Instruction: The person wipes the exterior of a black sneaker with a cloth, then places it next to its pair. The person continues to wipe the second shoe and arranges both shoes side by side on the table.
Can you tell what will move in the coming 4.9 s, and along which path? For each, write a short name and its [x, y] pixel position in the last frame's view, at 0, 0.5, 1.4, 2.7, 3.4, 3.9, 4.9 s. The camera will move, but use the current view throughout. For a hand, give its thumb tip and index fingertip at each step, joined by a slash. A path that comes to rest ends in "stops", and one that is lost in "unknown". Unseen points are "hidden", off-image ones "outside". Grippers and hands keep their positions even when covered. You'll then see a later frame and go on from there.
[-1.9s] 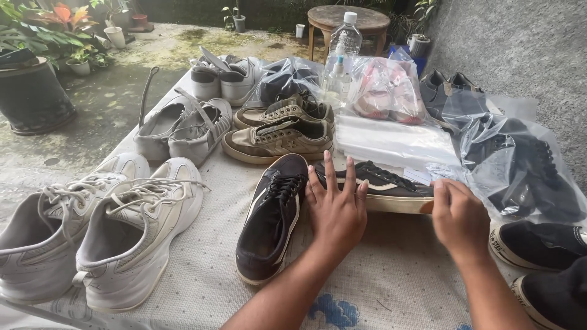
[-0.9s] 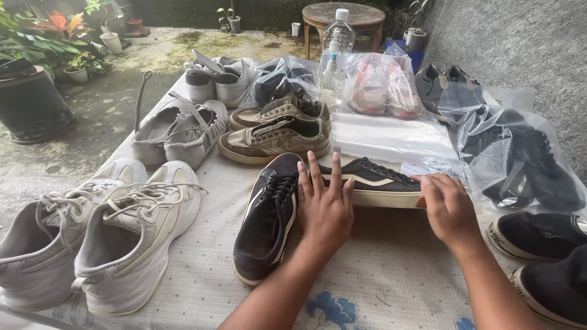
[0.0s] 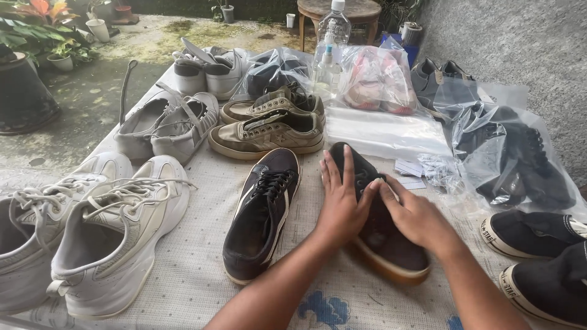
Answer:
black sneaker with white stripe: [378, 213] [365, 207] [355, 174] [370, 215] [386, 168] [388, 185] [381, 185]
left hand: [377, 180]/[344, 145] [377, 235]/[347, 200] [364, 191]/[355, 182] [382, 232]/[406, 183] [397, 188]/[401, 156] [397, 199]/[404, 165] [369, 187]/[368, 158]
right hand: [380, 181]/[384, 178] [380, 229]/[391, 204] [384, 198]/[370, 188] [390, 202]/[403, 145] [429, 155]/[444, 144] [402, 189]/[434, 154] [413, 195]/[409, 165]

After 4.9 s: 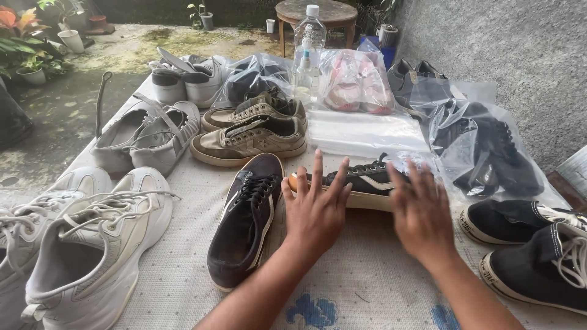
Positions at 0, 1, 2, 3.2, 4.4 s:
black sneaker with white stripe: [361, 186] [366, 185] [362, 187] [361, 190] [369, 212]
left hand: [349, 189]/[347, 161] [398, 222]/[404, 190] [340, 188]/[305, 162] [347, 190]/[340, 163] [359, 196]/[323, 165]
right hand: [392, 194]/[386, 165] [403, 175]/[434, 152] [397, 184]/[397, 158] [359, 198]/[350, 173] [467, 166]/[405, 171]

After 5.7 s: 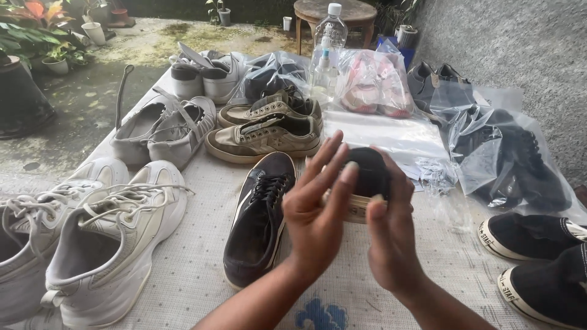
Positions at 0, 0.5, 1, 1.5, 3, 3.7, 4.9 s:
black sneaker with white stripe: [362, 182] [362, 188] [369, 194] [365, 199] [353, 188] [367, 193] [368, 191]
left hand: [351, 174]/[345, 146] [329, 175]/[333, 153] [341, 186]/[353, 159] [381, 224]/[370, 174] [321, 174]/[318, 153] [341, 189]/[336, 163] [371, 192]/[357, 162]
right hand: [379, 205]/[377, 157] [402, 185]/[379, 162] [408, 177]/[380, 163] [418, 189]/[382, 171] [372, 229]/[386, 173] [418, 196]/[404, 179] [386, 204]/[407, 174]

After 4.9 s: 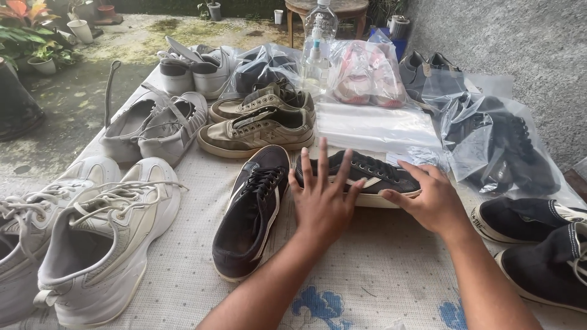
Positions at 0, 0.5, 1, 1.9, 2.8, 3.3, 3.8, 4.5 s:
black sneaker with white stripe: [362, 181] [369, 175] [382, 160] [391, 175] [354, 193] [345, 205] [345, 208] [339, 211]
black sneaker with white stripe: [251, 211] [251, 211] [251, 211] [251, 211] [251, 211] [251, 211] [255, 212] [279, 212]
left hand: [364, 180]/[351, 152] [356, 173]/[330, 144] [354, 169]/[306, 135] [378, 204]/[345, 142] [390, 243]/[386, 182] [283, 191]/[278, 150] [274, 202]/[282, 167] [293, 195]/[293, 166]
right hand: [380, 192]/[400, 163] [389, 190]/[422, 144] [427, 171]/[461, 142] [468, 162]/[472, 144] [370, 168]/[370, 155] [354, 189]/[352, 148] [328, 216]/[341, 200] [327, 221]/[333, 201]

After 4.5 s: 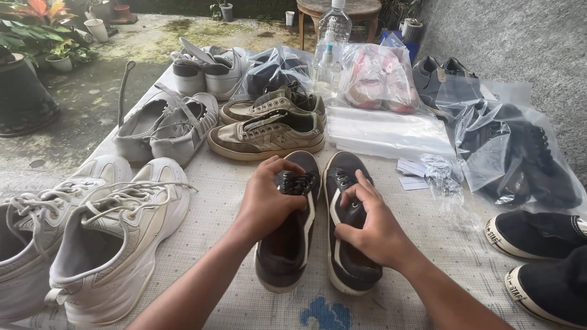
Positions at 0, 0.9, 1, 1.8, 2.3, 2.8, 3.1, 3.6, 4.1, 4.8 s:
black sneaker with white stripe: [349, 220] [362, 218] [364, 219] [362, 216] [382, 191] [383, 185] [383, 189] [385, 189] [386, 192] [366, 208]
black sneaker with white stripe: [288, 220] [311, 214] [311, 215] [313, 212] [329, 184] [329, 183] [331, 185] [333, 186] [335, 189] [314, 205]
left hand: [303, 202]/[304, 173] [325, 224]/[297, 191] [343, 248]/[299, 190] [340, 289]/[303, 197] [358, 188]/[320, 144] [354, 204]/[306, 146] [351, 206]/[311, 154] [335, 202]/[327, 162] [365, 214]/[323, 159] [352, 244]/[323, 193]
right hand: [337, 230]/[343, 210] [375, 264]/[380, 199] [361, 301]/[383, 201] [349, 298]/[367, 205] [394, 191]/[400, 161] [391, 198]/[417, 166] [382, 207]/[416, 169] [394, 211]/[415, 170] [383, 212]/[414, 173] [356, 249]/[371, 198]

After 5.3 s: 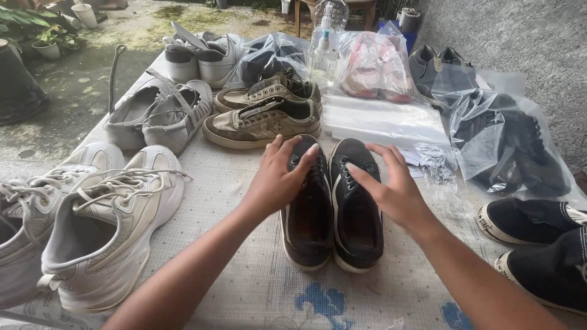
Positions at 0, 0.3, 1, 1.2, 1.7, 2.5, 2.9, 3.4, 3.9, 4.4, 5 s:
left hand: [319, 151]/[301, 140] [326, 169]/[315, 148] [314, 171]/[316, 157] [314, 169]/[316, 157] [314, 171]/[316, 157] [306, 157]/[311, 145] [295, 154]/[318, 149] [307, 149]/[315, 146] [305, 158]/[320, 160] stops
right hand: [347, 167]/[365, 144] [339, 174]/[344, 154] [353, 181]/[343, 157] [356, 184]/[346, 160] [361, 183]/[347, 161] [375, 159]/[354, 155] [354, 174]/[349, 155] [372, 159]/[355, 157] [419, 160]/[428, 146] [411, 174]/[415, 168] [400, 176]/[404, 176]

